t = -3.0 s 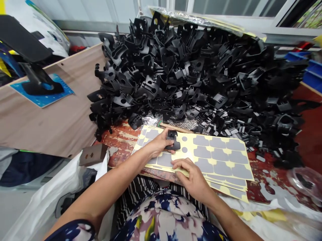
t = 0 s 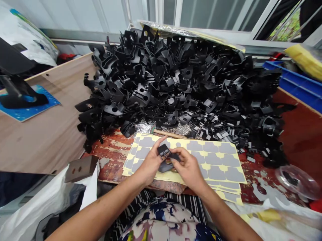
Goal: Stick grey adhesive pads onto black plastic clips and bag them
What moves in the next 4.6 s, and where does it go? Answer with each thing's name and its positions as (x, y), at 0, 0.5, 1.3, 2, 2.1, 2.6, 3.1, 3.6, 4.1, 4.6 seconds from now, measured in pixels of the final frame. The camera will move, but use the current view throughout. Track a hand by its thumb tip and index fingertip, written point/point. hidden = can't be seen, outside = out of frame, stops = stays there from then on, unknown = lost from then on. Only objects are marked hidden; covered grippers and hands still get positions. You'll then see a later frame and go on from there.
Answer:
black plastic clip: (167, 156) (152, 142) (164, 154) (164, 152) (165, 152) hidden hidden hidden hidden hidden
black plastic clip: hidden hidden hidden hidden hidden hidden (205, 118) (150, 143) (148, 141) (162, 151)
grey adhesive pad: (161, 155) (159, 156) (166, 160) (165, 162) (165, 162) hidden hidden hidden hidden hidden
grey adhesive pad: (163, 143) (163, 143) (163, 143) (163, 143) (163, 143) (163, 143) (163, 143) (163, 143) (166, 161) (164, 156)
left hand: (172, 151)/(167, 137) (155, 142)/(151, 133) (158, 143)/(166, 141) (170, 154)/(165, 143) (170, 154)/(165, 144) unknown
right hand: (176, 156)/(175, 150) (171, 164)/(167, 164) (175, 154)/(176, 149) (173, 157)/(170, 152) (172, 159)/(169, 151) (187, 140)/(185, 138) (203, 120)/(204, 118) (172, 150)/(168, 147) (176, 156)/(177, 151) (172, 150)/(175, 147)

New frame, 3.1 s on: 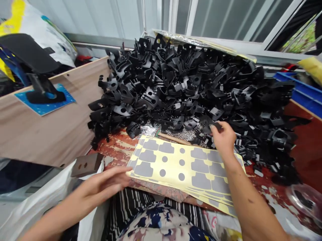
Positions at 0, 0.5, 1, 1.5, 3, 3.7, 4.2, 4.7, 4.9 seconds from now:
black plastic clip: (211, 126) (154, 146) (153, 144) (167, 155) (165, 155) (164, 154) (160, 158) hidden hidden
black plastic clip: hidden hidden hidden hidden hidden hidden hidden (176, 128) (165, 136)
grey adhesive pad: (166, 148) (166, 148) (170, 166) (168, 160) (166, 160) (165, 160) (163, 167) hidden hidden
left hand: (133, 184)/(138, 163) (159, 146)/(154, 137) (156, 143)/(153, 137) (162, 145)/(167, 142) (166, 156)/(166, 144) (169, 157)/(165, 145) (167, 159)/(162, 148) (73, 188)/(83, 170) (136, 162)/(139, 146)
right hand: (209, 127)/(209, 126) (175, 155)/(172, 152) (180, 162)/(181, 156) (176, 155)/(180, 153) (175, 157)/(177, 154) (175, 158)/(174, 153) (167, 164)/(170, 154) (182, 123)/(176, 124) (171, 146)/(164, 142)

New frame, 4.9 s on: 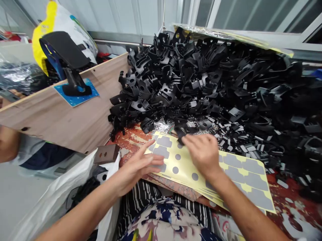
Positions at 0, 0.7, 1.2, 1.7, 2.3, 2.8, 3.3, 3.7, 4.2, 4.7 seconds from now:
black plastic clip: (181, 134) (171, 144) (177, 153) (178, 155) (177, 159) hidden hidden hidden hidden hidden
black plastic clip: hidden hidden hidden hidden hidden (188, 129) (163, 144) (170, 136) (172, 148) (173, 152)
grey adhesive pad: (158, 165) (153, 172) (180, 159) (178, 161) (177, 168) hidden hidden hidden hidden hidden
grey adhesive pad: (161, 152) (161, 152) (161, 152) (161, 152) (161, 152) (161, 152) (160, 152) (160, 153) (182, 161) (183, 163)
left hand: (155, 156)/(156, 141) (176, 146)/(176, 136) (175, 143)/(179, 142) (176, 146)/(181, 144) (184, 161)/(178, 149) unknown
right hand: (187, 144)/(180, 140) (163, 193)/(154, 187) (190, 157)/(193, 152) (187, 158)/(189, 154) (186, 165)/(188, 154) (191, 133)/(190, 133) (178, 160)/(170, 152) (170, 163)/(162, 160) (189, 154)/(191, 149) (192, 159)/(195, 156)

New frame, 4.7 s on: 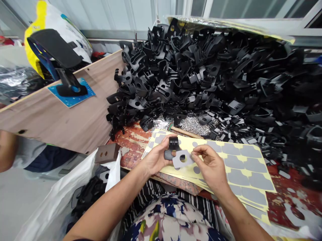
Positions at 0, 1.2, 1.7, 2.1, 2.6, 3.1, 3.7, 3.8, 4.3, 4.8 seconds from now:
black plastic clip: (172, 148) (175, 149) (135, 157) hidden hidden hidden hidden hidden hidden hidden
black plastic clip: hidden hidden hidden (202, 114) (161, 154) (164, 164) (155, 148) (159, 149) stops
grey adhesive pad: (183, 159) (177, 159) (138, 165) hidden hidden hidden hidden hidden hidden hidden
grey adhesive pad: (160, 139) (160, 139) (160, 139) (160, 139) (160, 139) (160, 139) (171, 155) (168, 154) (162, 155) (161, 156)
left hand: (170, 138)/(175, 136) (182, 151)/(176, 141) (146, 156)/(146, 139) unknown
right hand: (192, 154)/(195, 151) (184, 156)/(184, 149) (195, 141)/(194, 135) (204, 118)/(205, 117) (172, 162)/(164, 159) (168, 141)/(163, 137) (178, 147)/(180, 141) (176, 147)/(177, 143) (172, 149)/(173, 145) (172, 150)/(171, 146)

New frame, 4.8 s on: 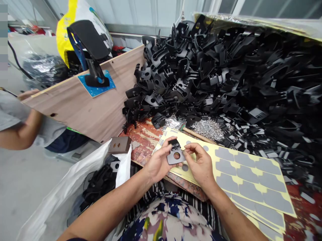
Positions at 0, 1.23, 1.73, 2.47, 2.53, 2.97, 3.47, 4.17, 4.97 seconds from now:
black plastic clip: (175, 151) (94, 190) hidden hidden hidden hidden hidden hidden hidden
black plastic clip: hidden hidden (193, 124) (182, 142) (181, 144) (182, 141) (188, 150) (194, 156) hidden
grey adhesive pad: (176, 157) (94, 191) hidden hidden hidden hidden hidden hidden hidden
grey adhesive pad: (231, 185) (231, 185) (231, 185) (181, 162) (180, 162) (179, 162) (194, 164) (191, 161) hidden
yellow backing sheet of grey pads: (211, 166) (183, 151) (175, 150) stops
left hand: (173, 145)/(175, 138) (118, 160)/(124, 148) (187, 160)/(187, 153) (182, 143)/(180, 128) (180, 146)/(181, 130) (187, 141)/(184, 130) (189, 142)/(190, 139) (192, 146)/(194, 143) (104, 173)/(115, 156)
right hand: (185, 151)/(185, 148) (184, 162)/(182, 149) (193, 129)/(191, 125) (198, 167)/(193, 161) (197, 171)/(189, 166) (194, 174)/(190, 171) (208, 161)/(212, 157) (203, 158)/(206, 158) (200, 125)/(196, 124)

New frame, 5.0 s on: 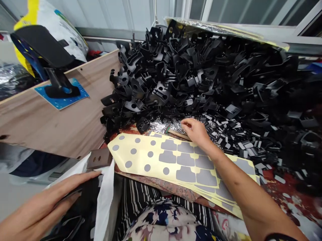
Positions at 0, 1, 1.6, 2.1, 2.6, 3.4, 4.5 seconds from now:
black plastic clip: hidden (159, 143) (168, 154) (170, 156) (169, 155) hidden hidden
black plastic clip: hidden hidden hidden hidden hidden (164, 123) (158, 140)
grey adhesive pad: (168, 157) (168, 157) (175, 161) (172, 161) (171, 164) hidden hidden
grey adhesive pad: (169, 145) (169, 145) (169, 145) (169, 145) (169, 145) (169, 145) (169, 172)
left hand: (76, 196)/(89, 173) (162, 142)/(158, 133) (167, 146)/(170, 141) (167, 146)/(172, 142) (176, 157)/(170, 146) (58, 206)/(74, 179) (162, 140)/(156, 133)
right hand: (182, 126)/(179, 125) (181, 163)/(173, 159) (185, 156)/(187, 153) (181, 155)/(182, 154) (179, 160)/(176, 157) (172, 124)/(166, 122) (183, 165)/(179, 163)

